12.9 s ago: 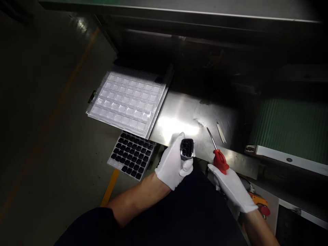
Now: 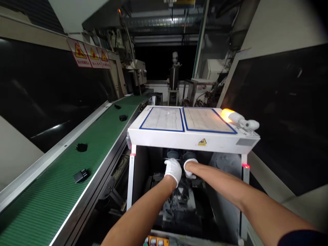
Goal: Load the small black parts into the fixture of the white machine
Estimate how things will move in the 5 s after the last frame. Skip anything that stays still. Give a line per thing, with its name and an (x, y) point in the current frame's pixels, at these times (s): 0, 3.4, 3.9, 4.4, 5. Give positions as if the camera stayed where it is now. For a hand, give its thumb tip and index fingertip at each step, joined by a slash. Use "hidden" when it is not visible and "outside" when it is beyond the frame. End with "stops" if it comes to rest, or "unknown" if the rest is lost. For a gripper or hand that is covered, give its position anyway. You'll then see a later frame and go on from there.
small black plastic part: (81, 176) (81, 176) (81, 176) (76, 189) (164, 194)
small black plastic part: (81, 147) (81, 147) (81, 147) (81, 147) (129, 158)
left hand: (179, 172)/(177, 167) outside unknown
right hand: (181, 173)/(183, 170) outside unknown

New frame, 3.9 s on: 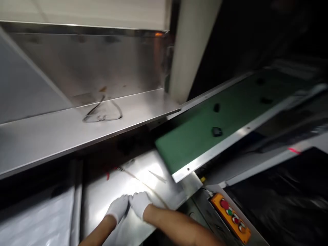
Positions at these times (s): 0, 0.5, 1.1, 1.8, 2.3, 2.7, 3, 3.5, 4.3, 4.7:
small black plastic part: (217, 132) (212, 129) (325, 214) outside outside outside outside outside hidden hidden
small black plastic part: (217, 108) (217, 108) (256, 143) (317, 198) (317, 196) hidden hidden hidden hidden hidden
right hand: (128, 204)/(134, 199) (212, 127)/(220, 126) (325, 207)/outside outside outside outside outside outside outside outside

